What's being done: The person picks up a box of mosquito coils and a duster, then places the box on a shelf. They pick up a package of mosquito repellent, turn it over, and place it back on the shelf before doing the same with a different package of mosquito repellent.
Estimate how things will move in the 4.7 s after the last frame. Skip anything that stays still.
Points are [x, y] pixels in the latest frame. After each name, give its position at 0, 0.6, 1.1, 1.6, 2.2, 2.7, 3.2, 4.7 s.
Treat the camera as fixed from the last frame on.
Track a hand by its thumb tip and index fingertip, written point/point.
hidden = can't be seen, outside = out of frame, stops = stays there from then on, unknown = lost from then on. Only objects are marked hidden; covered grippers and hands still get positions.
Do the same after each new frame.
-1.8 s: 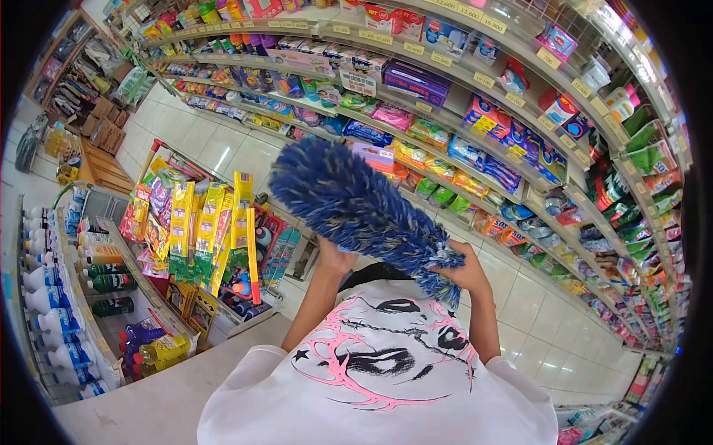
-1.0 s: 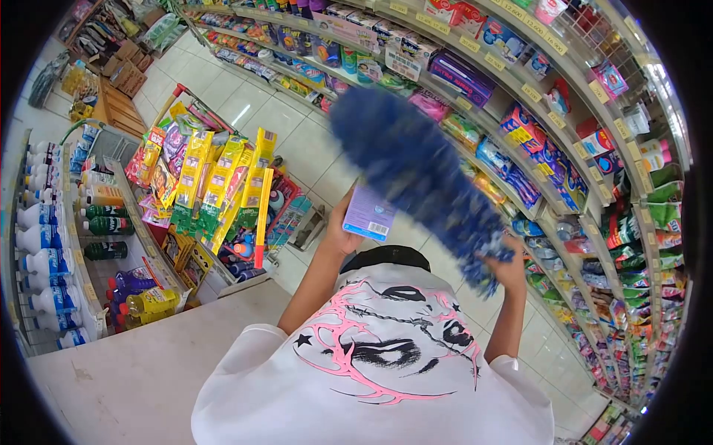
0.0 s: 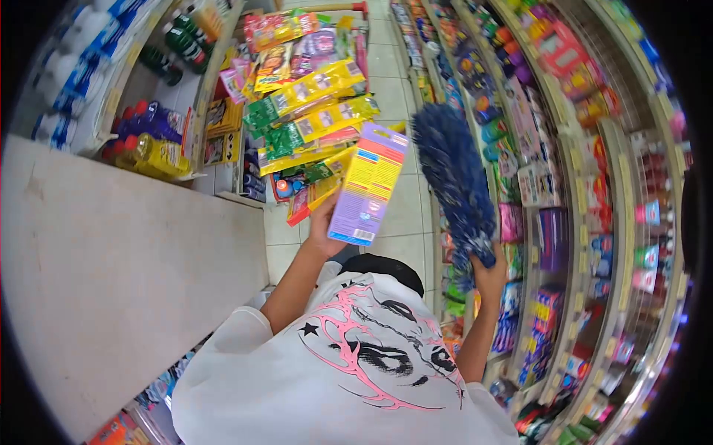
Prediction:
blue feather duster: [457, 187] [310, 136] [307, 134] [292, 138] [292, 138] hidden hidden hidden
purple One Push Vape repellent package: [368, 186] [228, 147] [270, 119] [441, 62] [538, 92] [572, 78] [579, 80] [573, 78]
left hand: [334, 191]/[358, 183] [219, 168]/[227, 152] [263, 131]/[265, 121] [420, 66]/[413, 58] [524, 93]/[523, 95] [559, 69]/[557, 68] [564, 71]/[568, 67] [565, 76]/[571, 72]
right hand: [472, 255]/[488, 241] [361, 122]/[339, 105] [363, 124]/[360, 85] [453, 86]/[450, 72] [553, 113]/[545, 104] [575, 94]/[572, 90] [581, 93]/[582, 93] [582, 86]/[584, 87]

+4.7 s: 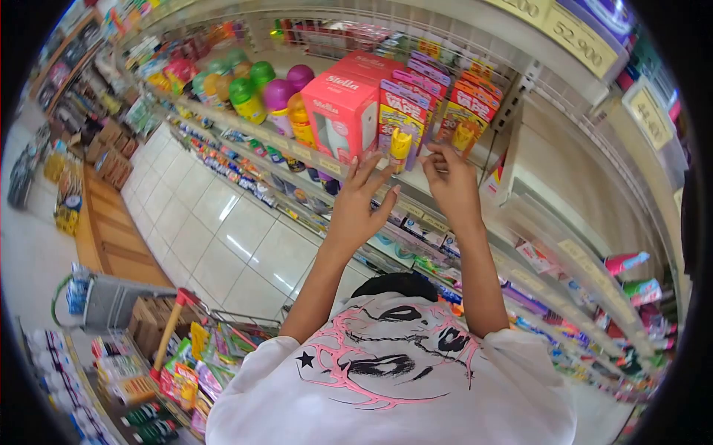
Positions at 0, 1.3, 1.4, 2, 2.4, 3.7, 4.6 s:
blue feather duster: hidden [284, 423] [280, 426] [354, 252] [402, 246] [348, 387] [338, 362]
orange One Push Vape repellent package: [182, 382] [182, 382] [182, 382] [188, 383] outside outside outside
left hand: [394, 190]/[394, 168] outside outside [196, 397]/[173, 379] outside outside/[330, 438] outside/[316, 438]
right hand: [425, 161]/[428, 151] [304, 408]/[288, 401] [304, 410]/[289, 403] [431, 345]/[450, 320] [433, 355]/[424, 332] [424, 395]/[410, 384] [393, 391]/[390, 376]

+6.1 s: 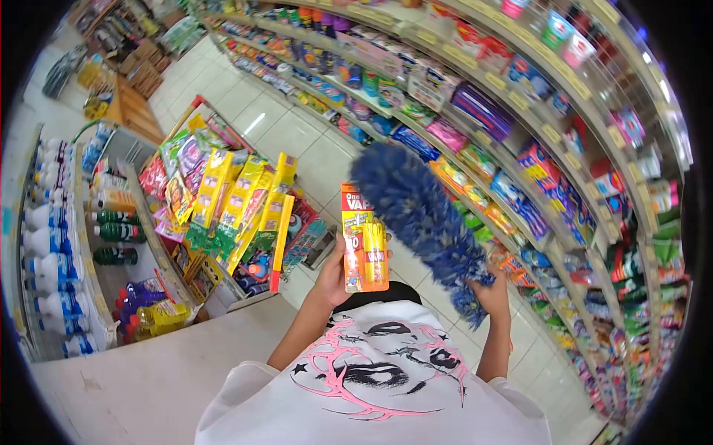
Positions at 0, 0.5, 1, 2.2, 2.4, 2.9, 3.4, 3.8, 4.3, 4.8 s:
blue feather duster: [423, 222] [365, 287] [383, 273] [339, 265] [338, 264] [326, 282] [404, 255] [346, 283] [415, 262] [256, 211]
orange One Push Vape repellent package: [364, 238] [367, 217] [297, 265] [291, 282] [291, 279] [317, 227] [283, 269] [320, 237] [278, 271] [229, 261]
left hand: [338, 235]/[373, 232] [354, 254]/[369, 248] [280, 258]/[311, 263] [285, 253]/[301, 256] [283, 252]/[299, 254] [277, 264]/[294, 261] [268, 267]/[289, 250] [289, 267]/[309, 259] [257, 266]/[282, 249] [211, 265]/[233, 246]
right hand: [465, 282]/[472, 269] [421, 346]/[429, 331] [387, 332]/[400, 325] [342, 344]/[353, 333] [343, 346]/[353, 336] [349, 350]/[358, 341] [393, 336]/[410, 329] [364, 352]/[378, 338] [404, 320]/[421, 313] [313, 251]/[301, 223]

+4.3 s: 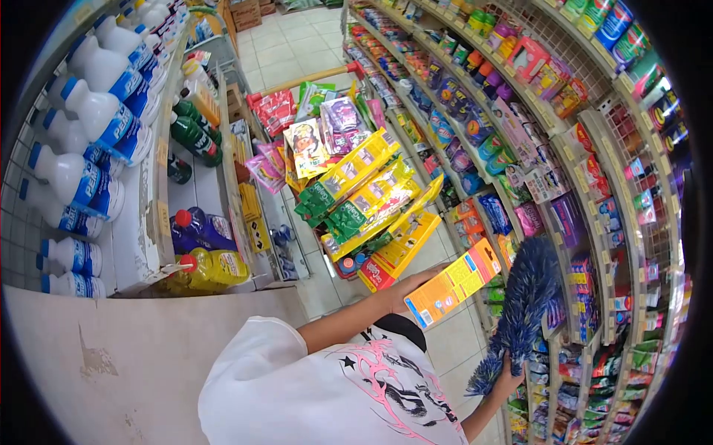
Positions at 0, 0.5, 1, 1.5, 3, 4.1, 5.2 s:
blue feather duster: [521, 311] [418, 216] [336, 218] [346, 219] [346, 219] [346, 219] hidden
orange One Push Vape repellent package: [452, 285] [431, 260] [405, 255] [416, 239] [499, 134] [535, 106] [523, 69]
left hand: [439, 274]/[455, 266] [407, 255]/[431, 246] [385, 270]/[394, 246] [412, 253]/[406, 236] [493, 134]/[493, 137] [530, 105]/[530, 109] [511, 61]/[511, 64]
right hand: [508, 352]/[514, 350] [478, 278]/[481, 252] [403, 195]/[382, 180] [431, 188]/[422, 166] [511, 146]/[501, 145] [544, 120]/[535, 117] [514, 76]/[520, 73]

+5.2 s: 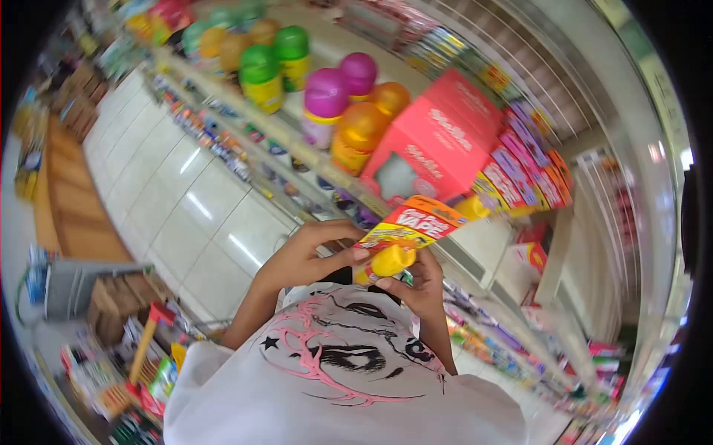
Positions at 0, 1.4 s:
orange One Push Vape repellent package: [403, 236] [520, 227]
left hand: [364, 258]/[367, 244] [334, 249]/[354, 238]
right hand: [380, 284]/[397, 242] [489, 237]/[520, 233]

